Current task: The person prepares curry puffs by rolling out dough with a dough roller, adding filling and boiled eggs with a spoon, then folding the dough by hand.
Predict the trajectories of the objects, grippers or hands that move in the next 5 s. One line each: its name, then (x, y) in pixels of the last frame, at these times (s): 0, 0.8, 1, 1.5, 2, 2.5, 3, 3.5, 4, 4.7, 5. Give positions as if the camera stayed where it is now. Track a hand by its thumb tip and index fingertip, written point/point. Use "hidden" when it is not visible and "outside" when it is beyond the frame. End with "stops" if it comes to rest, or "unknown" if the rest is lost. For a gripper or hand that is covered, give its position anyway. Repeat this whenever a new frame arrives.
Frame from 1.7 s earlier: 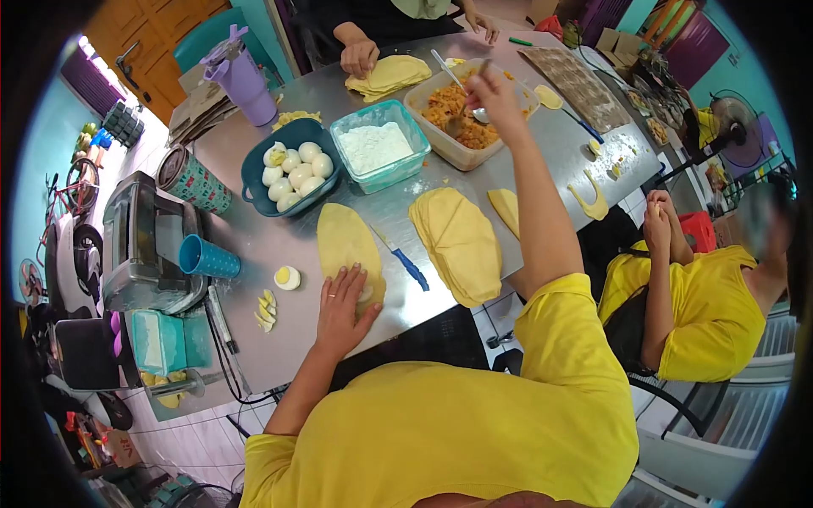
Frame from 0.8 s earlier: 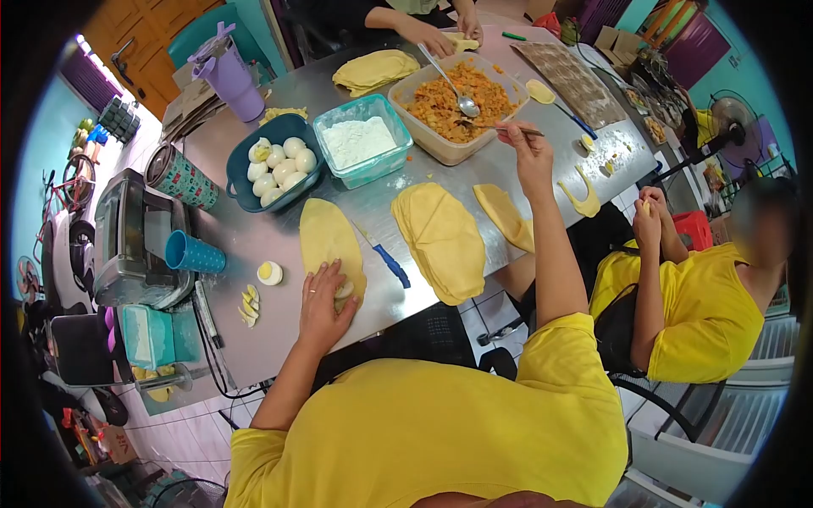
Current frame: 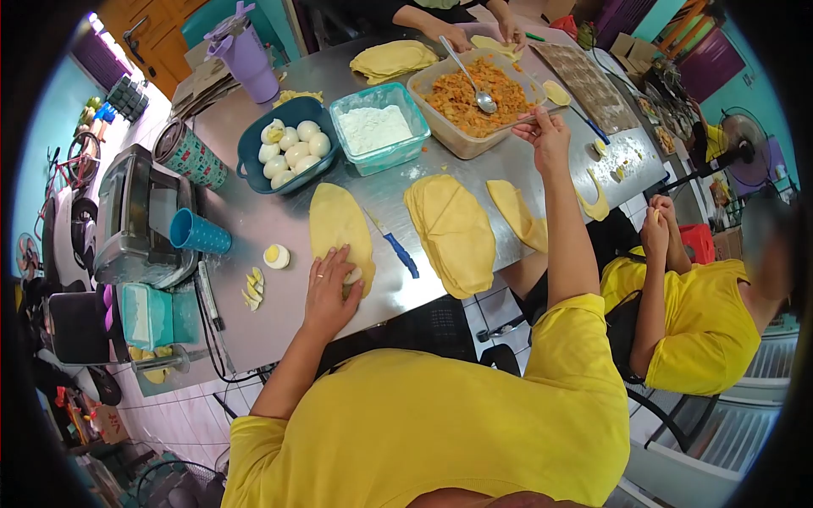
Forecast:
metal spoon: (508, 124) (516, 120) (530, 120) (387, 237) (380, 246) (478, 137) (472, 142) (472, 142) (472, 142) (477, 104) (472, 119)
left hand: (358, 283)/(352, 270) (361, 289)/(348, 259) (363, 287)/(347, 256) (358, 275)/(348, 250) (352, 271)/(352, 262) (347, 275)/(336, 252) (345, 282)/(341, 266) (343, 287)/(335, 269) (343, 280)/(335, 256) stops
right hand: (537, 106)/(530, 110) (543, 106)/(536, 109) (555, 112)/(546, 112) (403, 211)/(404, 201) (393, 223)/(395, 214) (515, 137)/(514, 128) (489, 174)/(495, 160) (354, 261)/(352, 259) (378, 238)/(382, 239) (480, 102)/(482, 103) (472, 113)/(473, 113)

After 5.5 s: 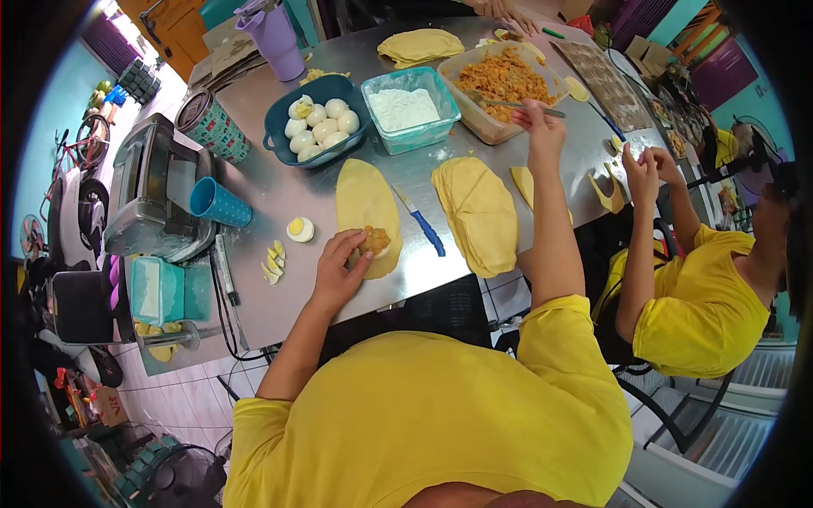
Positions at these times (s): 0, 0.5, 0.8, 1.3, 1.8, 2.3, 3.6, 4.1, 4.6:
metal spoon: (512, 105) (499, 130) (433, 196) (431, 200) (538, 122) (516, 129) stops
yellow dough sheet: (368, 215) (368, 215) (368, 215) (368, 215) (368, 215) (368, 215) (367, 214) (367, 248) (381, 256)
left hand: (369, 256)/(364, 236) (359, 246)/(359, 235) (360, 234)/(361, 222) (372, 236)/(369, 229) (362, 233)/(363, 228) (375, 238)/(372, 230) (357, 238)/(355, 235) (344, 234)/(337, 226) (380, 260)/(359, 232)
right hand: (528, 101)/(521, 102) (539, 125)/(530, 123) (455, 169)/(449, 166) (449, 177)/(441, 174) (567, 128)/(556, 125) (453, 201)/(455, 196) (343, 169)/(351, 169) (374, 263)/(374, 255) (404, 246)/(394, 223)

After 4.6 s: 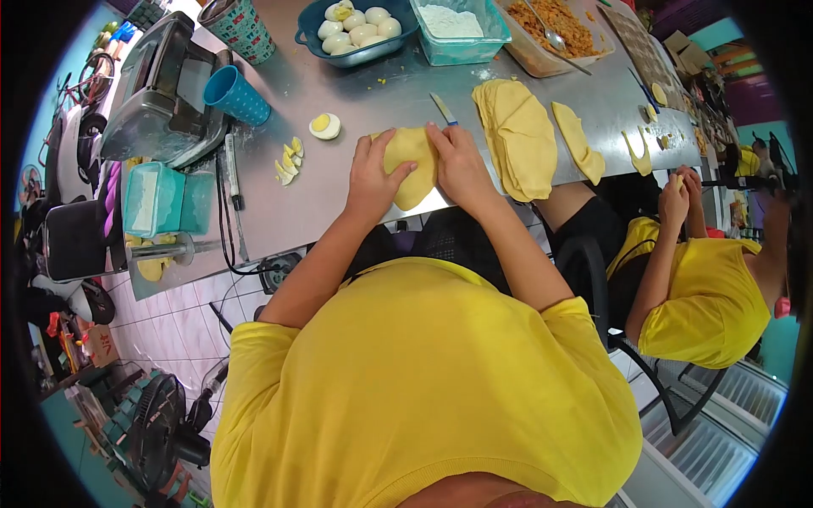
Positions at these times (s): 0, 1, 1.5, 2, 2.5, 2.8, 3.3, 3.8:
yellow dough sheet: (412, 163) (405, 165) (404, 147) (407, 163) (406, 163) (404, 161) (400, 158) (402, 164)
left hand: (412, 165)/(393, 132) (382, 159)/(373, 134) (370, 165)/(370, 138) (370, 163)/(377, 134) (365, 169)/(373, 149) (369, 187)/(379, 170) (372, 190)/(379, 169) (378, 177)/(379, 160)
right hand: (439, 154)/(432, 127) (430, 181)/(424, 158) (386, 175)/(377, 155) (436, 150)/(430, 132) (440, 165)/(437, 143) (425, 191)/(419, 172) (395, 195)/(388, 176) (457, 129)/(459, 121)

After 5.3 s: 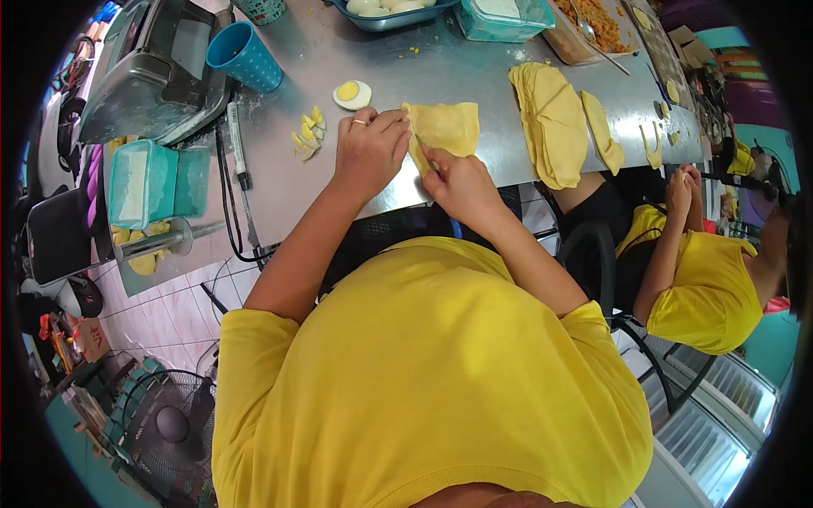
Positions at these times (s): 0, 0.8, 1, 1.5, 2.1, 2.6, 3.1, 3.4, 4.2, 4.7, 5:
blue-handled knife: (438, 178) (502, 139) (498, 115) (471, 51) (509, 105) (484, 145) (454, 64) (458, 55) stops
yellow dough sheet: (445, 133) (449, 141) (450, 140) (450, 136) (454, 139) (449, 140) (442, 132) (439, 137) (518, 122) (582, 121) (615, 88)
left hand: (405, 136)/(406, 125) (453, 188)/(463, 147) (455, 190)/(461, 148) (455, 188)/(461, 149) (470, 146)/(461, 104) (459, 138)/(456, 104) (434, 162)/(403, 114) (435, 165)/(414, 121) (518, 113)/(524, 114) (563, 121)/(553, 119) (467, 177)/(464, 145)
right hand: (431, 174)/(427, 154) (489, 149)/(479, 147) (496, 127)/(485, 131) (476, 75)/(470, 79) (510, 121)/(504, 106) (479, 145)/(473, 122) (456, 79)/(453, 67) (436, 124)/(446, 107) (549, 134)/(540, 111) (606, 123)/(603, 113) (635, 91)/(638, 96)

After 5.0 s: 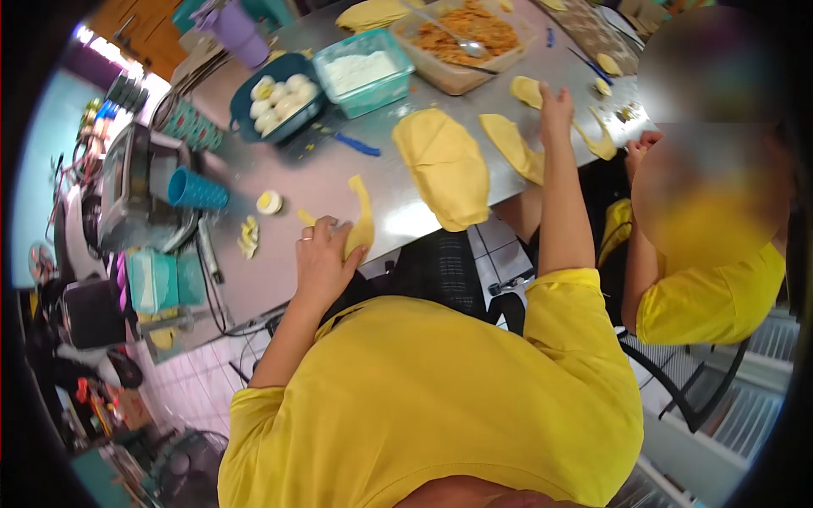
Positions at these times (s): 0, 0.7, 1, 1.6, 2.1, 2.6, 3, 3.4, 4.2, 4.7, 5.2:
metal spoon: (475, 69) (475, 69) (475, 69) (475, 69) (475, 69) (475, 69) (475, 69) (475, 69) (475, 69) (472, 42) (498, 50)
yellow dough sheet: hidden (442, 160) (433, 156) (321, 191) (311, 197) (329, 189) (327, 200) (330, 200) stops
strip of trimmed dough: (358, 231) (221, 264) (209, 192) (241, 175) stops
boiled egg wedge: hidden hidden hidden hidden hidden (246, 251) (246, 251) (246, 258) (342, 221) stops
left hand: (356, 247)/(345, 221) (216, 272)/(208, 265) (196, 202)/(194, 188) (310, 200)/(305, 159) (271, 165)/(291, 169) (326, 256)/(333, 238) (255, 252)/(226, 232) (255, 262)/(244, 247) (344, 223)/(338, 208) stops
right hand: (543, 85)/(553, 88) (447, 129)/(447, 127) (445, 130)/(442, 125) (331, 192)/(302, 152) (301, 169)/(301, 161) (348, 247)/(347, 230) (340, 230)/(337, 207) (348, 218)/(345, 202) (476, 84)/(490, 79) (482, 36)/(484, 42) (522, 33)/(514, 39)

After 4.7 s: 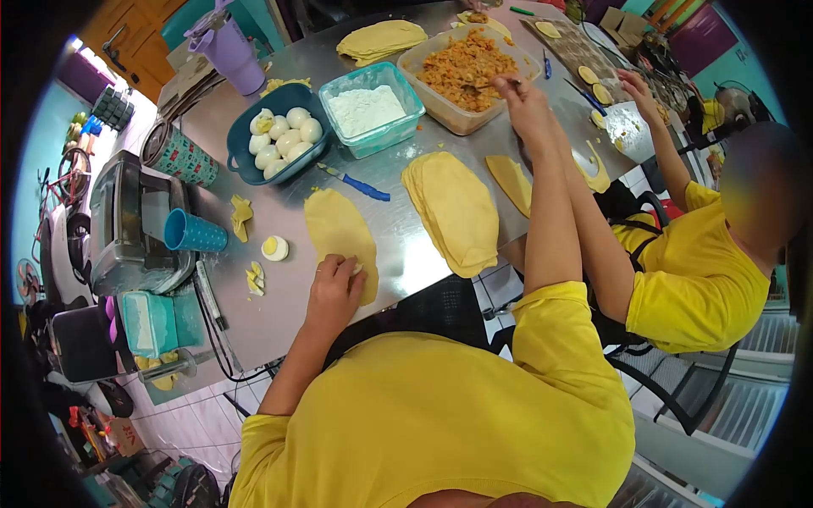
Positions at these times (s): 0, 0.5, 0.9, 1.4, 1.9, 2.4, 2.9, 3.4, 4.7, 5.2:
metal spoon: (489, 86) (514, 95) (514, 101) (463, 128) (381, 227) (450, 183) (487, 120) stops
yellow dough sheet: (342, 241) (342, 241) (342, 241) (342, 241) (342, 241) (342, 241) (342, 241) (342, 241) (342, 264) (353, 269)
boiled egg wedge: (356, 268) (355, 269) (355, 268) (346, 271) (347, 272) (349, 274) (350, 276) (350, 275) (343, 283) hidden
left hand: (361, 276)/(354, 262) (357, 278)/(353, 263) (358, 275)/(351, 263) (341, 264)/(332, 249) (361, 260)/(353, 245) (356, 264)/(349, 249) (333, 262)/(332, 255) (347, 261)/(344, 249) (325, 259)/(318, 248) (357, 277)/(328, 249)
right hand: (498, 80)/(497, 85) (536, 77)/(527, 83) (546, 89)/(537, 94) (517, 103)/(505, 104) (404, 184)/(399, 182) (506, 147)/(501, 143) (493, 138)/(502, 132) (355, 248)/(355, 245) (339, 244)/(335, 236) (378, 271)/(360, 252)

